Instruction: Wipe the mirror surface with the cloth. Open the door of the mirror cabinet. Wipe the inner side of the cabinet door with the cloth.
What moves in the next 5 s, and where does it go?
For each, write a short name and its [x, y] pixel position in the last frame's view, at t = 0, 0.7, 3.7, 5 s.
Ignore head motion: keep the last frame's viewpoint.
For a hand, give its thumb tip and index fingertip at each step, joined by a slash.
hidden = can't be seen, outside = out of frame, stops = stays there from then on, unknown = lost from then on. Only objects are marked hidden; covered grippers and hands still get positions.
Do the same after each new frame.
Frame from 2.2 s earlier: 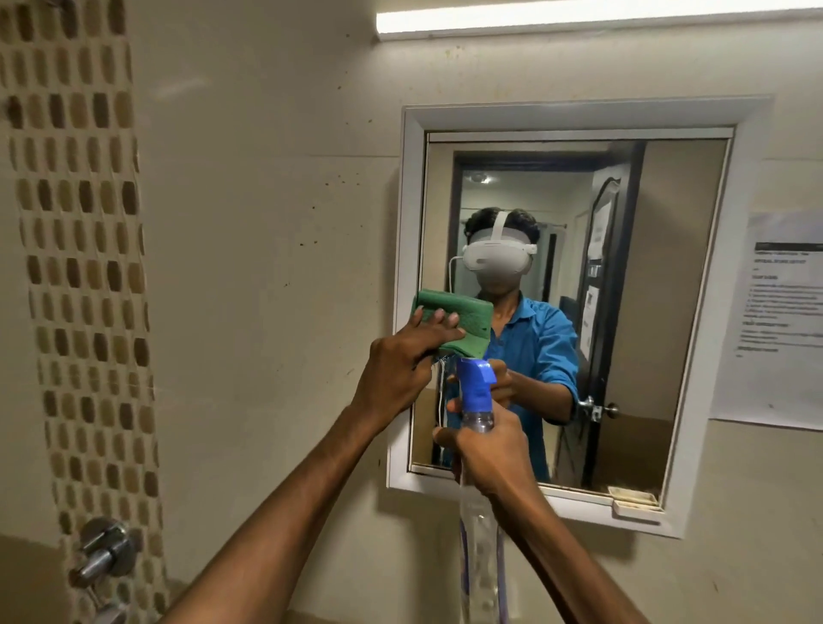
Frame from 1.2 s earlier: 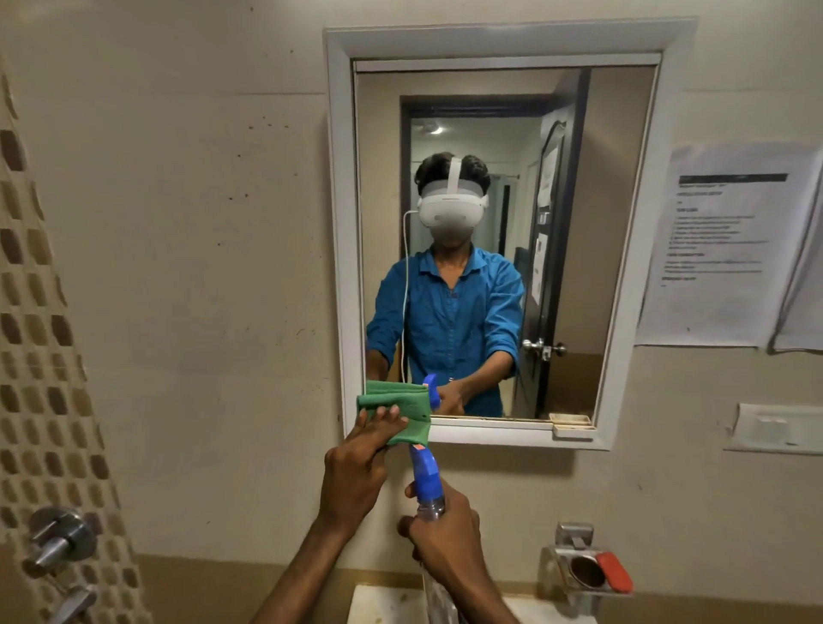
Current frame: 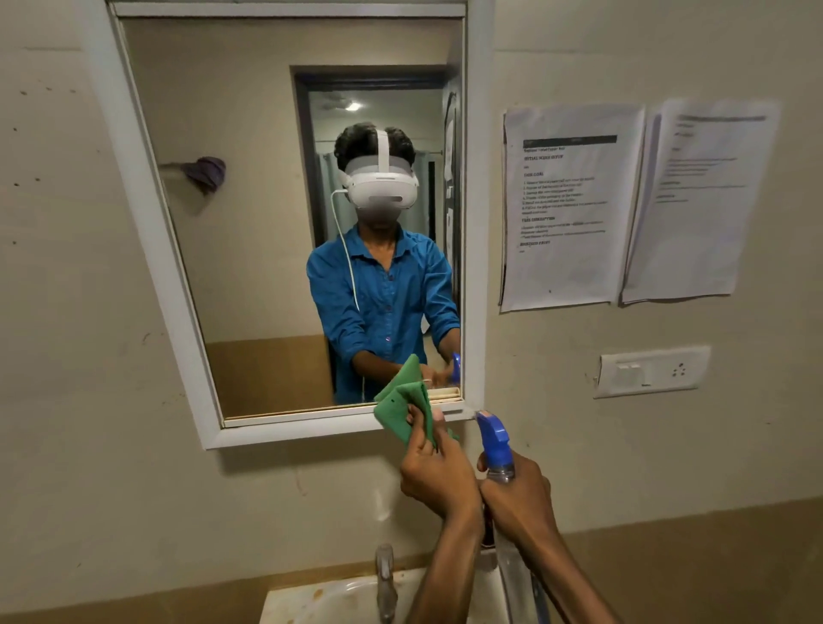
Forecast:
green cloth: [404, 400] [459, 436] hidden outside
clear spray bottle with blue nozzle: [511, 540] [564, 541] [214, 352] [198, 208]
white mirrored cabinet door: [315, 225] [316, 229] [13, 257] [13, 257]
left hand: [438, 411]/[421, 408] [446, 432]/[445, 421] unknown
right hand: [480, 486]/[479, 475] [515, 490]/[529, 464] [40, 263]/[68, 230] [110, 120]/[102, 98]

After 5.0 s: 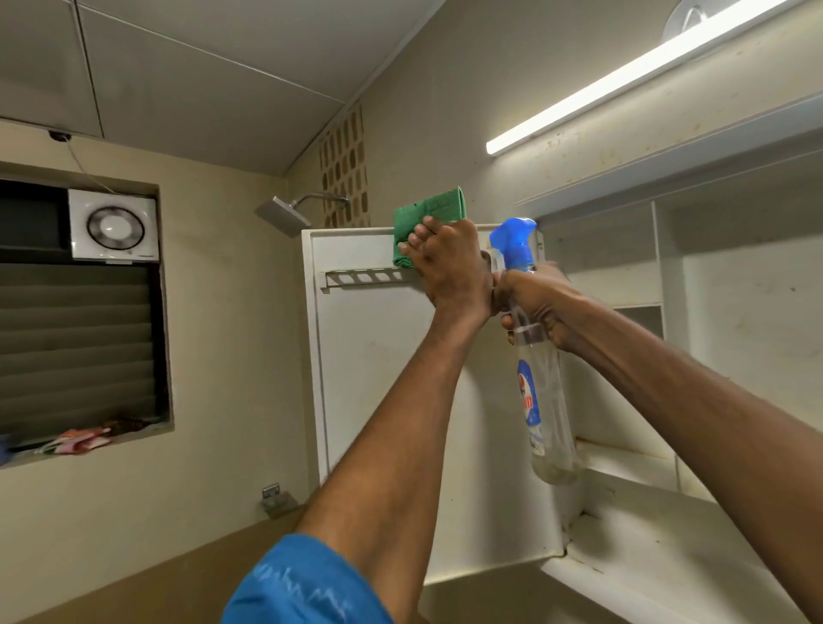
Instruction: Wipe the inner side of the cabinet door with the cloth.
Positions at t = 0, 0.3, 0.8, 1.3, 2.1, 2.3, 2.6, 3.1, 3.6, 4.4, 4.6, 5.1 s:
green cloth: [428, 219] [470, 224] [511, 234] [516, 271] [532, 389] [532, 414] [535, 445] [540, 501] [546, 546] [499, 233] [481, 269] [483, 272]
clear spray bottle with blue nozzle: [538, 360] [562, 374] [563, 389] [561, 429] [583, 571] [588, 601] outside outside outside [573, 503] [539, 445] [539, 452]
left hand: [453, 252]/[435, 232] [482, 257]/[461, 223] [510, 268]/[519, 242] [514, 300]/[527, 281] [535, 432]/[540, 383] [528, 456]/[542, 407] [541, 509]/[542, 449] [550, 572]/[549, 505] [547, 613]/[554, 549] [465, 255]/[502, 223] [454, 301]/[487, 277] [467, 292]/[490, 266]
right hand: [494, 307]/[493, 294] [519, 321]/[513, 309] [516, 340]/[521, 320] [518, 378]/[524, 356] [535, 502]/[541, 479] [541, 529]/[547, 508] [545, 569]/[555, 547] outside/[564, 615] outside [512, 421]/[509, 386] [488, 379]/[486, 345] [497, 388]/[497, 364]

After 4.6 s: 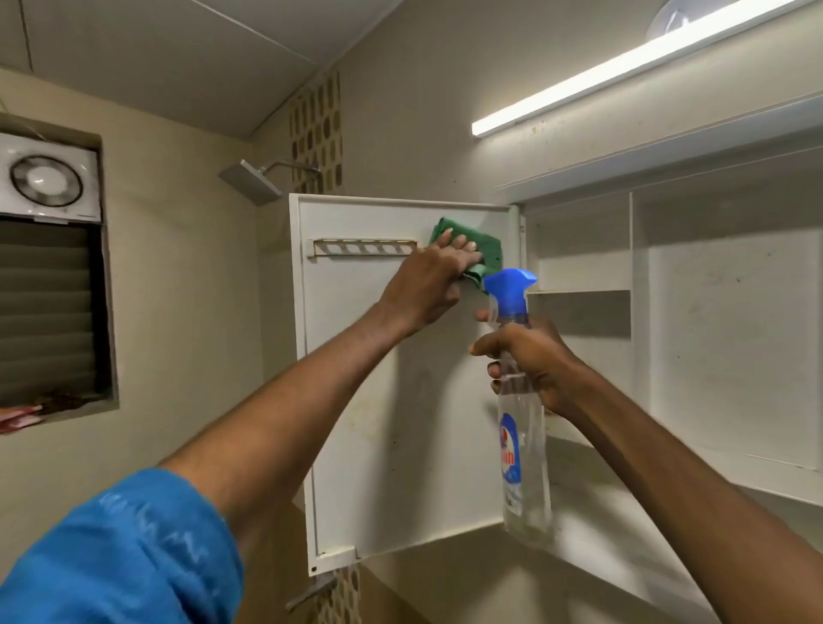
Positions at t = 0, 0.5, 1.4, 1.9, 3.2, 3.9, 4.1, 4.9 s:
green cloth: [469, 247] [471, 251] [475, 314] [483, 368] [503, 503] [495, 404] [490, 245] [451, 278]
clear spray bottle with blue nozzle: [519, 414] [518, 421] [522, 499] [520, 548] outside [565, 608] [537, 534] [487, 449]
left hand: [441, 278]/[474, 255] [455, 269]/[477, 246] [468, 339]/[480, 315] [479, 394]/[489, 371] [510, 569]/[518, 524] [478, 403]/[479, 408] [452, 260]/[472, 240] [428, 299]/[451, 280]
right hand: [474, 353]/[472, 321] [481, 362]/[481, 340] [483, 438]/[484, 417] [480, 479]/[486, 458] outside/[515, 601] [513, 549]/[514, 511] [481, 458]/[482, 419] [446, 385]/[451, 366]

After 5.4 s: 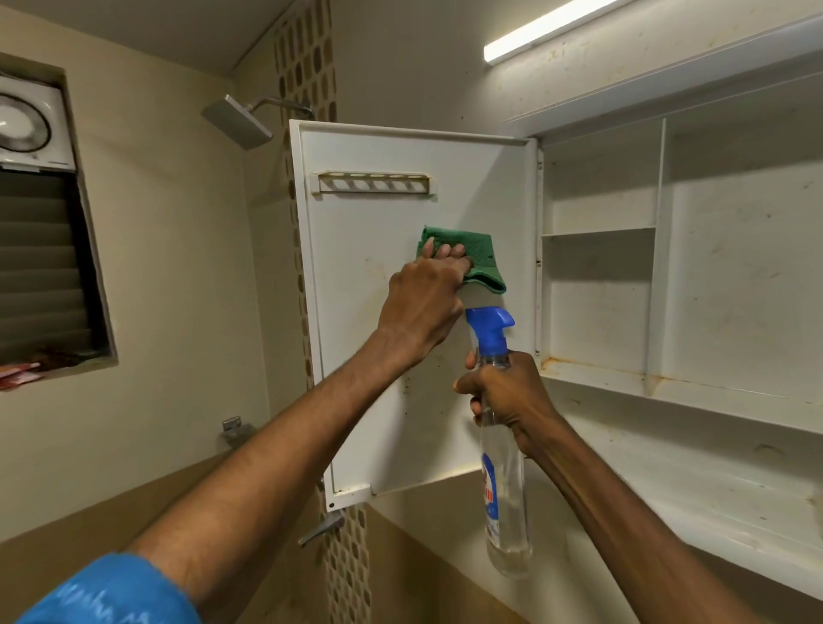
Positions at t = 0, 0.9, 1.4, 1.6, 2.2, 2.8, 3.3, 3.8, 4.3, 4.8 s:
green cloth: [465, 256] [466, 385] [467, 422] [469, 443] [482, 406] [424, 231] [424, 244] [429, 304] [428, 367] [434, 423]
clear spray bottle with blue nozzle: [500, 448] [509, 559] [509, 594] [512, 606] [527, 551] [446, 418] [457, 423] [470, 476] [476, 542] [481, 591]
left hand: [445, 280]/[463, 258] [453, 420]/[474, 375] [459, 481]/[475, 431] [475, 529]/[479, 460] [461, 408]/[464, 410] [399, 260]/[424, 224] [401, 267]/[418, 239] [405, 340]/[425, 302] [407, 419]/[428, 370] [418, 490]/[433, 431]
right hand: [460, 387]/[467, 369] [460, 498]/[469, 476] [468, 535]/[475, 513] [470, 551]/[477, 519] [475, 534]/[484, 502] [398, 344]/[418, 329] [416, 356]/[425, 335] [428, 415]/[436, 394] [431, 478]/[438, 452] [436, 533]/[441, 504]

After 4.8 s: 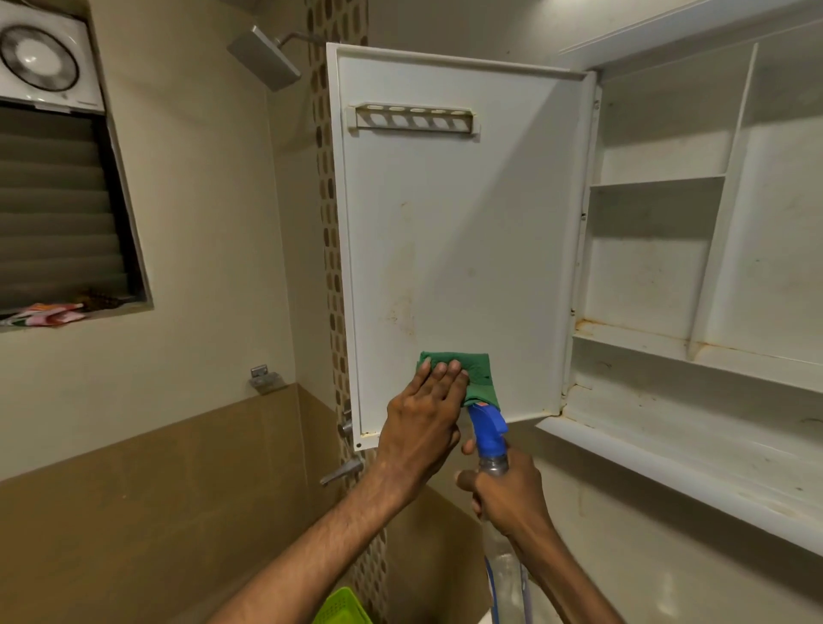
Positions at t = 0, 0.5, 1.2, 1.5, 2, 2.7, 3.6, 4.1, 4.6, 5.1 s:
green cloth: [462, 376] [460, 414] [460, 253] [413, 157] [406, 179] [402, 276] [406, 392] [410, 430] [552, 367] [556, 375]
clear spray bottle with blue nozzle: [500, 534] [500, 561] [512, 480] [475, 395] [451, 369] [458, 457] [459, 546] [479, 588] [582, 573] [556, 551]
left hand: [443, 438]/[460, 383] [460, 490]/[460, 429] [424, 279]/[436, 263] [392, 188]/[415, 145] [382, 211]/[404, 196] [385, 335]/[404, 293] [395, 453]/[416, 409] [396, 501]/[411, 448] [525, 388]/[553, 358] [541, 410]/[570, 397]
right hand: [459, 479]/[465, 453] [462, 515]/[468, 486] [456, 438]/[466, 403] [427, 315]/[436, 285] [407, 307]/[418, 286] [412, 393]/[421, 374] [418, 507]/[424, 489] [436, 560]/[441, 527] [539, 497]/[550, 473] [525, 468]/[539, 456]

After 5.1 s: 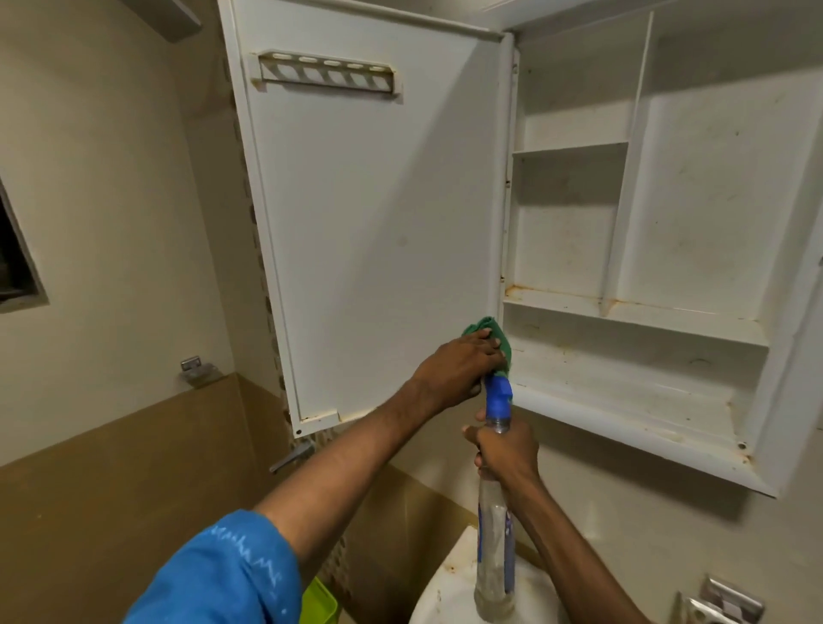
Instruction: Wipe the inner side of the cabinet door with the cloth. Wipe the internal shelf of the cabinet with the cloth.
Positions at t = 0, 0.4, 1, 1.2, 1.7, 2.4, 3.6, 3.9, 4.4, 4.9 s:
green cloth: [490, 340] [487, 357] [467, 371] [450, 373] [404, 386] [359, 399] [490, 258] [510, 77] [529, 80] [562, 94]
clear spray bottle with blue nozzle: [495, 502] [497, 522] [510, 545] [500, 547] [463, 552] [447, 560] [592, 443] [647, 275] [649, 192] [668, 165]
left hand: [478, 374]/[503, 359] [468, 380]/[491, 377] [465, 399]/[476, 396] [442, 403]/[457, 401] [402, 416]/[417, 414] [344, 428]/[366, 420] [489, 250]/[486, 251] [525, 107]/[513, 105] [541, 69]/[544, 88] [547, 75]/[547, 84]
right hand: [466, 430]/[478, 418] [469, 461]/[480, 439] [479, 484]/[488, 462] [466, 483]/[476, 462] [427, 484]/[436, 462] [406, 491]/[416, 465] [544, 347]/[558, 332] [582, 193]/[592, 165] [590, 126]/[597, 115] [596, 113]/[602, 105]

